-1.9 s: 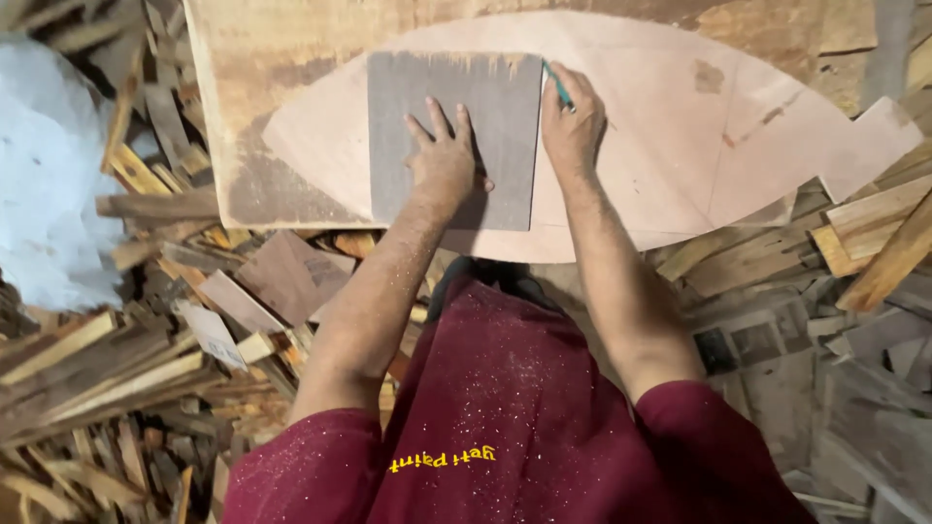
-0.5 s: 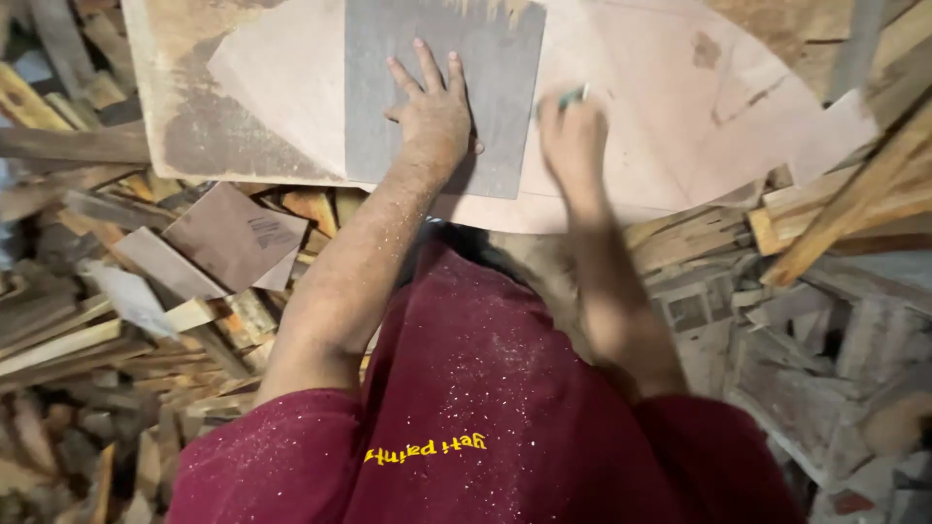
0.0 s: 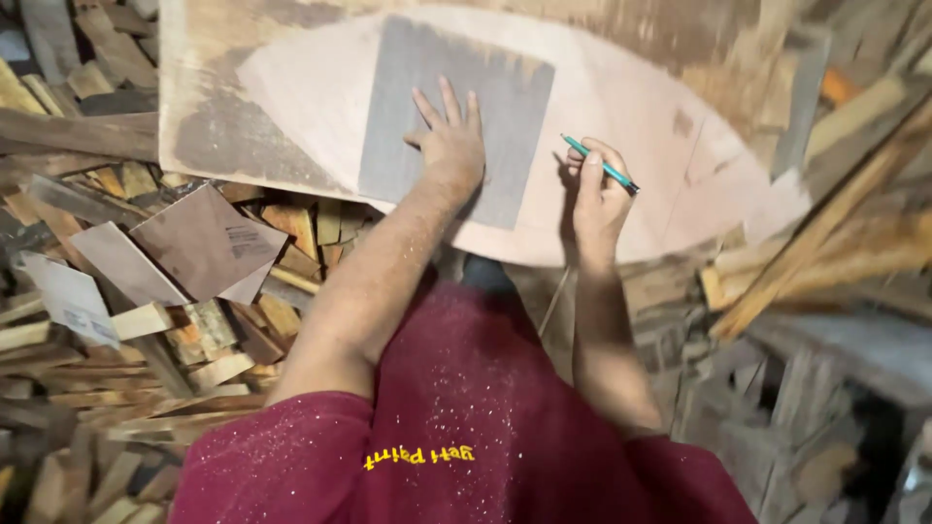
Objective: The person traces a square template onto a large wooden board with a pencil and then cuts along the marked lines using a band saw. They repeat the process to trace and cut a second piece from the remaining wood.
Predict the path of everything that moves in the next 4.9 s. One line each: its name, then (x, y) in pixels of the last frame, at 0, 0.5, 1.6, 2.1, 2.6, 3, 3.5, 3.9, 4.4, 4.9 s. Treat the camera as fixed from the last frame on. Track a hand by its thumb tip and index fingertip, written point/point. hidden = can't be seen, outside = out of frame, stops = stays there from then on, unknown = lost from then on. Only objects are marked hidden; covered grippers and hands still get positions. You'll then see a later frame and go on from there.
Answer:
teal pencil: (600, 163) (436, 0) outside outside outside (556, 19) (581, 27) (590, 42) (477, 72) (351, 160)
grey square template: (456, 122) (426, 135) (442, 122) (440, 117) (448, 114) (456, 111) (455, 108) (456, 104) (480, 121) (461, 106)
left hand: (485, 170)/(468, 87) (468, 186)/(458, 100) (478, 177)/(464, 92) (479, 174)/(464, 85) (481, 177)/(469, 89) (484, 173)/(474, 87) (485, 171)/(472, 84) (488, 169)/(475, 80) (510, 128)/(494, 92) (527, 94)/(494, 62)
right hand: (593, 155)/(585, 144) outside/(425, 9) outside/(428, 3) outside outside (549, 26)/(551, 36) (570, 30)/(569, 40) (572, 46)/(568, 55) (467, 68)/(464, 67) (353, 183)/(358, 175)

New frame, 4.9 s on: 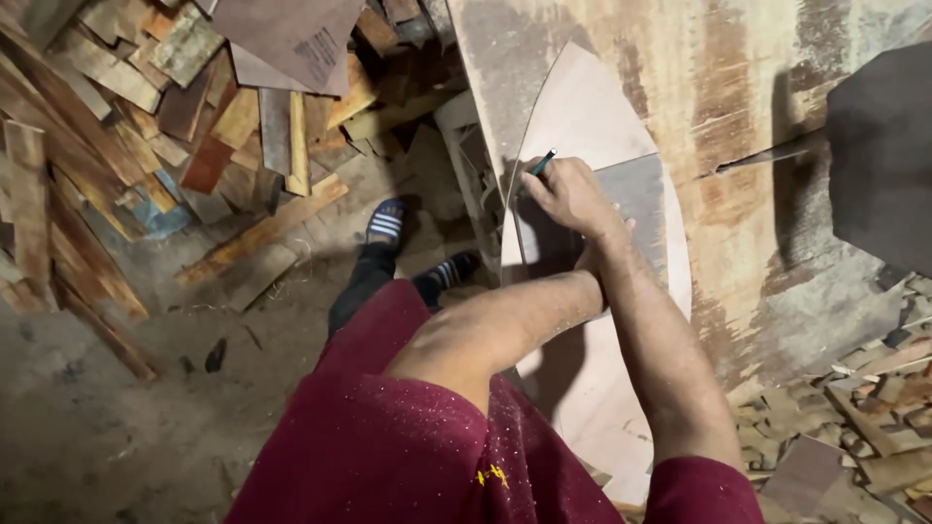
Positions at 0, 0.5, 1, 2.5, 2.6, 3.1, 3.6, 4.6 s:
teal pencil: (540, 164) (622, 135) (674, 110) hidden (528, 211) (521, 204) (545, 264) (586, 367)
grey square template: (594, 218) (571, 238) (581, 224) (605, 197) (607, 191) (603, 192) (612, 188) (623, 219)
left hand: (632, 272)/(642, 233) (585, 275)/(623, 239) (578, 271)/(609, 231) (607, 233)/(641, 195) (607, 229)/(640, 195) (600, 218)/(638, 187) (599, 223)/(644, 190) (583, 269)/(654, 220)
right hand: (522, 176)/(525, 173) (608, 132)/(621, 149) (655, 113)/(656, 129) (521, 208)/(523, 195) (519, 192)/(520, 181) (519, 187)/(525, 168) (526, 174)/(532, 154) (579, 343)/(566, 332)

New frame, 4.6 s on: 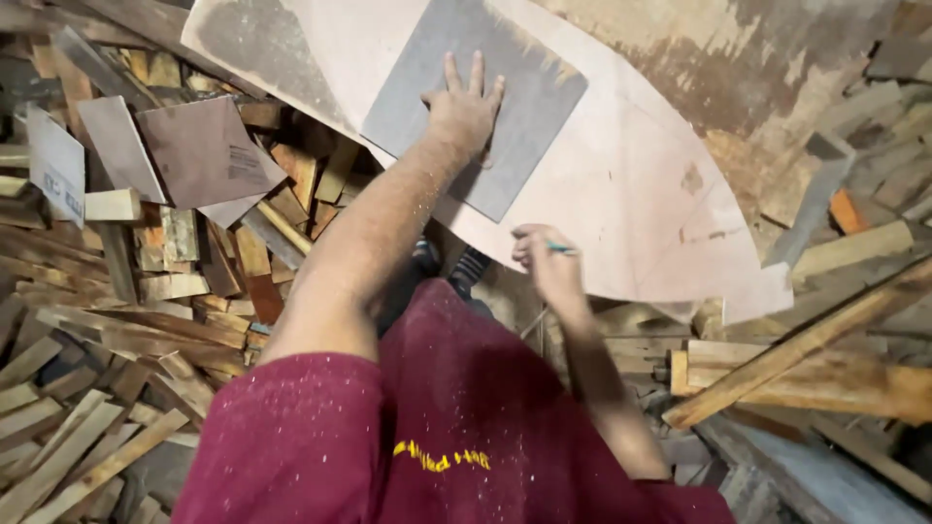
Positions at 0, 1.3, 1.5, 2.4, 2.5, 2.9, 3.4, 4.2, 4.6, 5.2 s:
teal pencil: (556, 247) hidden hidden (714, 246) (714, 246) (714, 246) hidden hidden hidden hidden
grey square template: (475, 102) (552, 233) (550, 254) outside outside hidden hidden hidden hidden hidden
large pale curved plywood board: (532, 146) (532, 146) (532, 146) (532, 146) (487, 123) (522, 132) (483, 111) (483, 105) (482, 99) (483, 98)
left hand: (486, 171)/(502, 76) (467, 277)/(468, 235) (469, 292)/(485, 258) unknown
right hand: (533, 234)/(518, 234) (575, 263)/(620, 248) (568, 302)/(600, 300) outside outside (586, 339)/(638, 313) (501, 246)/(530, 198) (495, 234)/(536, 181) stops

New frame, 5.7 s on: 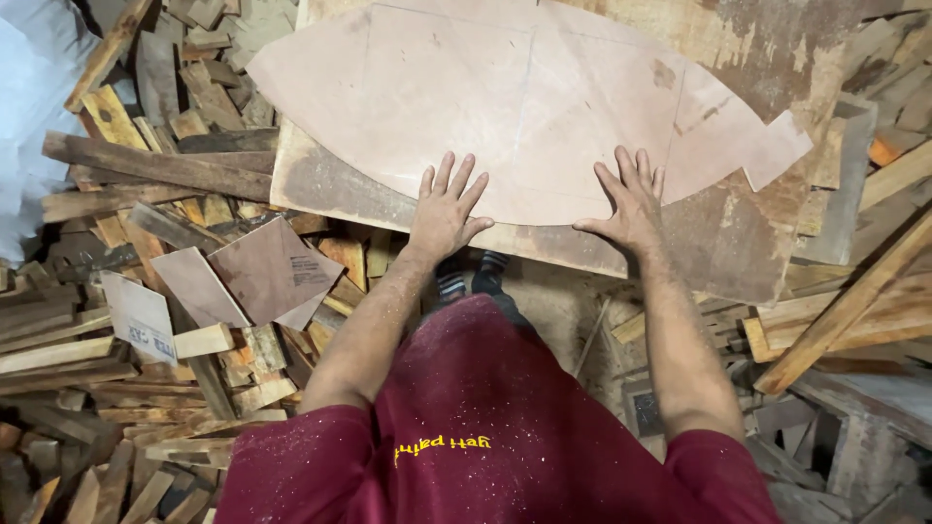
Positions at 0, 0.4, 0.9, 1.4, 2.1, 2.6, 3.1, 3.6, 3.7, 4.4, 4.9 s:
large pale curved plywood board: (518, 112) (519, 108) (513, 109) (514, 109) (512, 103) (514, 103) (519, 103) (520, 101) (519, 101) (527, 95) (542, 87)
left hand: (492, 224)/(485, 174) (493, 220)/(488, 169) (496, 227)/(490, 175) (497, 224)/(489, 172) (498, 221)/(492, 168) (500, 217)/(493, 165) (502, 213)/(494, 160) (503, 207)/(495, 154) (503, 206)/(494, 153) (502, 191)/(497, 140) (503, 178)/(498, 126)
right hand: (575, 228)/(600, 163) (577, 223)/(601, 160) (578, 230)/(605, 167) (576, 226)/(604, 165) (578, 225)/(605, 161) (580, 220)/(607, 156) (580, 218)/(607, 154) (581, 212)/(607, 147) (581, 210)/(607, 145) (584, 199)/(612, 133) (587, 185)/(614, 118)

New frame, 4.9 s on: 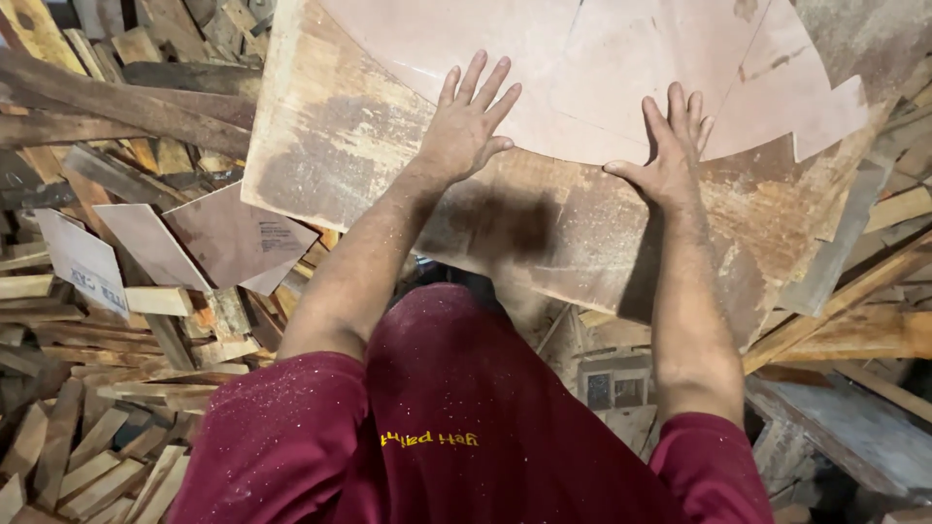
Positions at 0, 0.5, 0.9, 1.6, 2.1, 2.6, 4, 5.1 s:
large pale curved plywood board: (575, 44) (587, 47) (586, 48) (572, 53) (534, 52) outside (452, 164) (435, 119)
pale plywood piece with square tab: hidden hidden hidden hidden (684, 72) (777, 147) (742, 243) (742, 243)
left hand: (513, 147)/(518, 84) (517, 136)/(520, 74) (520, 129)/(525, 64) (521, 114)/(522, 51) (528, 91)/(533, 23) (461, 131)/(462, 66) (389, 274)/(350, 223) (381, 122)/(337, 58)
right hand: (601, 172)/(647, 99) (605, 160)/(650, 86) (609, 156)/(657, 79) (610, 146)/(655, 67) (626, 128)/(670, 59) (672, 203)/(733, 145) (496, 219)/(541, 176) (410, 274)/(430, 208)

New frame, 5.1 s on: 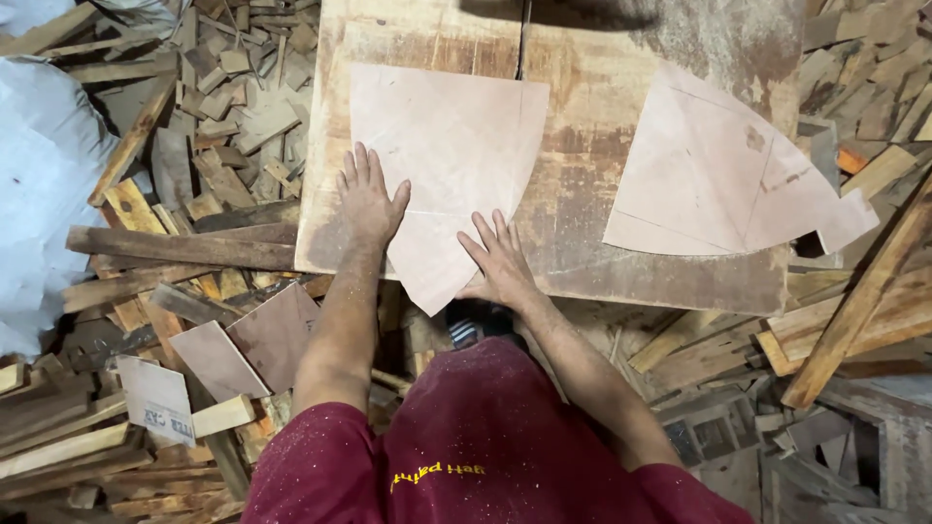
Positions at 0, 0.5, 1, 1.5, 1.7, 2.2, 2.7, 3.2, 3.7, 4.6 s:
large pale curved plywood board: (446, 167) (445, 165) (446, 163) (444, 159) (446, 158) (442, 153) (446, 132) (448, 112) (445, 90) (444, 64)
left hand: (408, 185)/(370, 151) (407, 182)/(368, 148) (407, 179)/(368, 145) (407, 177)/(368, 144) (408, 176)/(369, 144) (445, 244)/(414, 197) (458, 275)/(441, 217) (458, 256)/(442, 200) (459, 231)/(442, 175) (462, 176)/(446, 120)
right hand: (458, 297)/(459, 234) (459, 296)/(460, 230) (459, 294)/(460, 228) (458, 292)/(460, 226) (458, 291)/(461, 225) (459, 285)/(459, 219) (462, 267)/(463, 203) (463, 252)/(464, 186) (464, 226)/(468, 168) (470, 227)/(478, 199)

